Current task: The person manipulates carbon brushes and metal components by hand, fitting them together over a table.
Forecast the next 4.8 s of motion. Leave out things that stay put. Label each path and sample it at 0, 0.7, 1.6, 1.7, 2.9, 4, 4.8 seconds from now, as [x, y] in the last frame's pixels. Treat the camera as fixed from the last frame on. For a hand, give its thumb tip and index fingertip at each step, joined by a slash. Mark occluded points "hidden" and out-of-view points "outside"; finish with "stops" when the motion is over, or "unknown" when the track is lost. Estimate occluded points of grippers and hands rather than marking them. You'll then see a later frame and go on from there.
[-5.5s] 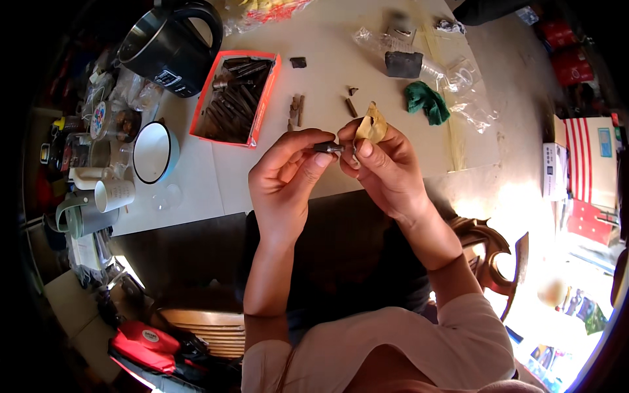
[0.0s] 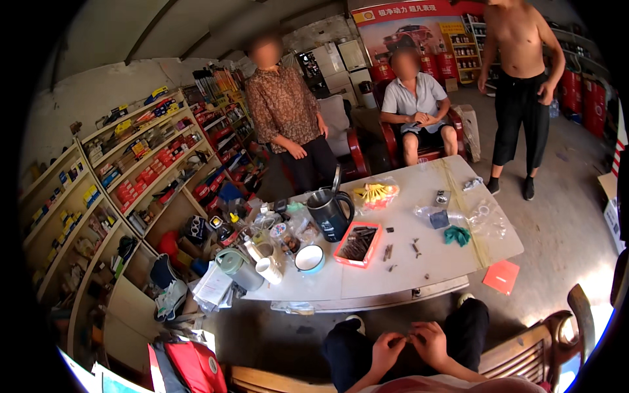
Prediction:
left hand: [404, 338]/[401, 336] [404, 340]/[401, 339] [403, 343]/[402, 340] [403, 342]/[401, 340] [404, 344]/[405, 342] [403, 357]/[407, 353] [402, 362]/[401, 357]
right hand: [412, 335]/[415, 331] [410, 336]/[415, 335] [412, 338]/[412, 338] [411, 336]/[411, 336] [414, 339]/[415, 338] [408, 362]/[410, 359] [407, 364]/[409, 361]

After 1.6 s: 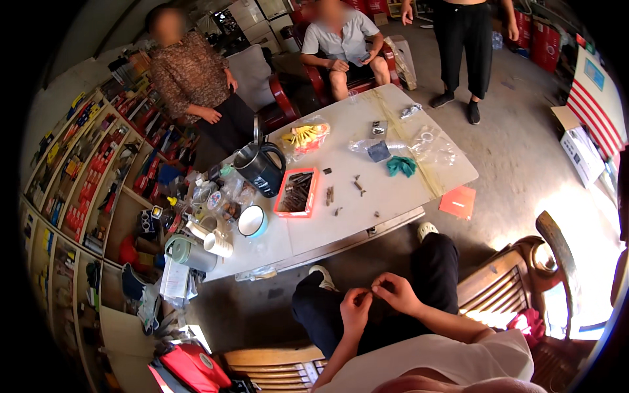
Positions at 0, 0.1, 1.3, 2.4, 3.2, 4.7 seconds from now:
left hand: [369, 293]/[367, 290] [368, 292]/[366, 289] [371, 294]/[371, 291] [374, 308]/[376, 302] [374, 313]/[372, 308] [315, 196]/[314, 187]
right hand: [376, 287]/[376, 287] [374, 286]/[374, 286] [379, 287]/[380, 286] [380, 311]/[381, 308] [379, 315]/[380, 311] [342, 193]/[343, 189]

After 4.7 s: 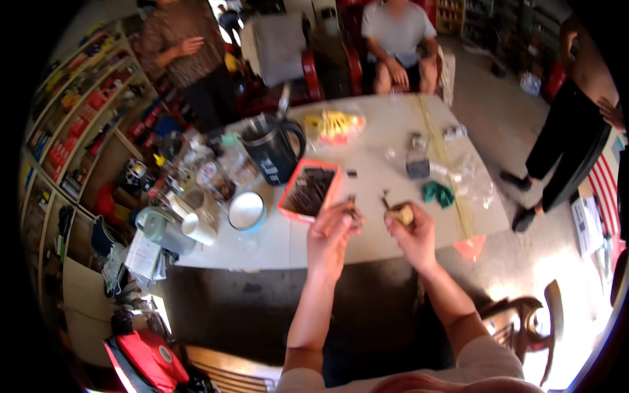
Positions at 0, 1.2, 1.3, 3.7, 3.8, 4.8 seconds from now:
small dark metal tool bit: [352, 208] [373, 227] [372, 221] [384, 223] stops
folded sandpaper piece, black with tan backing: [401, 214] [398, 237] [398, 232] [415, 231] [414, 232] [405, 234]
left hand: [350, 220]/[350, 205] [372, 223]/[373, 213] [370, 222]/[371, 212] [380, 226]/[379, 213] [381, 226]/[379, 213] [385, 230]/[381, 217]
right hand: [386, 224]/[388, 218] [388, 229]/[390, 218] [386, 229]/[388, 218] [399, 229]/[401, 221] [398, 230]/[401, 222] [396, 235]/[401, 226]

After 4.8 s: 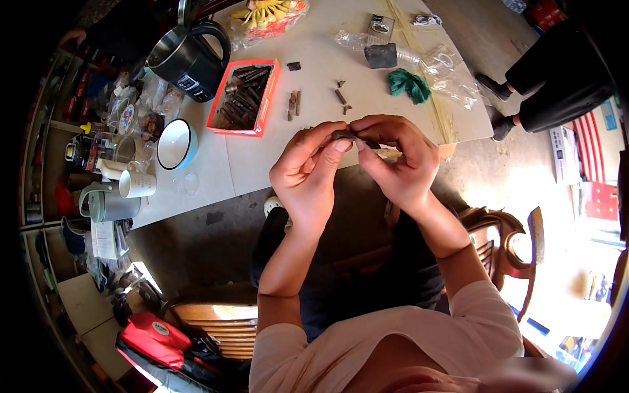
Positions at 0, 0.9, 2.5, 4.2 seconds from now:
folded sandpaper piece, black with tan backing: [374, 145] [371, 147] [380, 122] [373, 167]
right hand: [362, 146]/[368, 135] [360, 146]/[363, 133] [364, 129]/[357, 119] [359, 168]/[369, 147]

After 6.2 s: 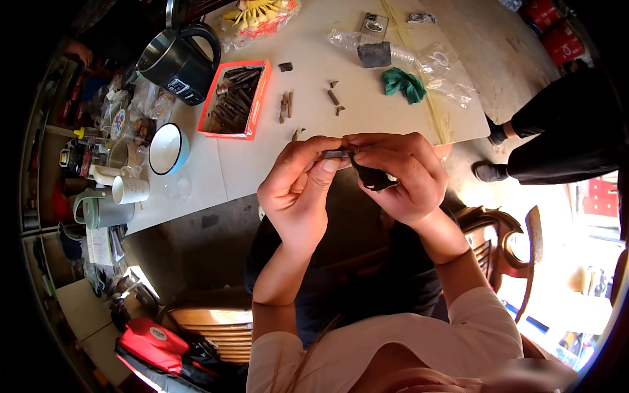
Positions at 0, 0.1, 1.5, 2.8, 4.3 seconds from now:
small dark metal tool bit: [335, 154] [336, 155] [339, 171] [345, 171] [332, 162]
folded sandpaper piece, black with tan backing: [372, 176] [373, 177] [393, 197] [384, 198] [378, 184]
left hand: [333, 160]/[332, 140] [334, 160]/[333, 140] [333, 177]/[334, 153] [344, 178]/[341, 154] [329, 169]/[325, 147]
right hand: [355, 166]/[363, 150] [356, 167]/[364, 150] [363, 187]/[375, 172] [360, 185]/[370, 167] [361, 178]/[369, 160]

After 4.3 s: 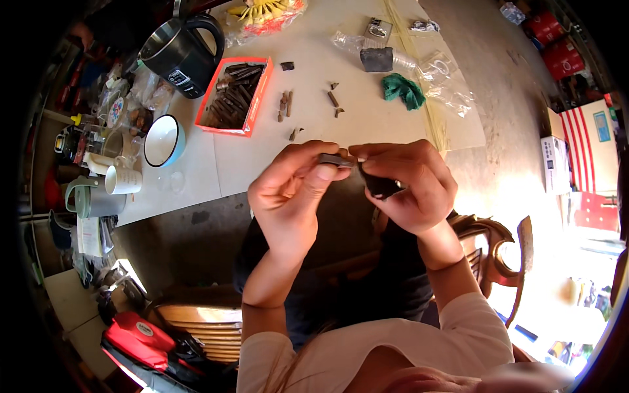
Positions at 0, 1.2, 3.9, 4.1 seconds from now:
small dark metal tool bit: [335, 160] [347, 179] [346, 170] [347, 170]
folded sandpaper piece, black with tan backing: [379, 185] [391, 209] [378, 207] [377, 206]
left hand: [332, 167]/[329, 145] [344, 190]/[338, 163] [343, 182]/[333, 155] [343, 181]/[334, 154]
right hand: [362, 178]/[372, 160] [367, 200]/[379, 176] [365, 188]/[371, 175] [364, 185]/[370, 174]

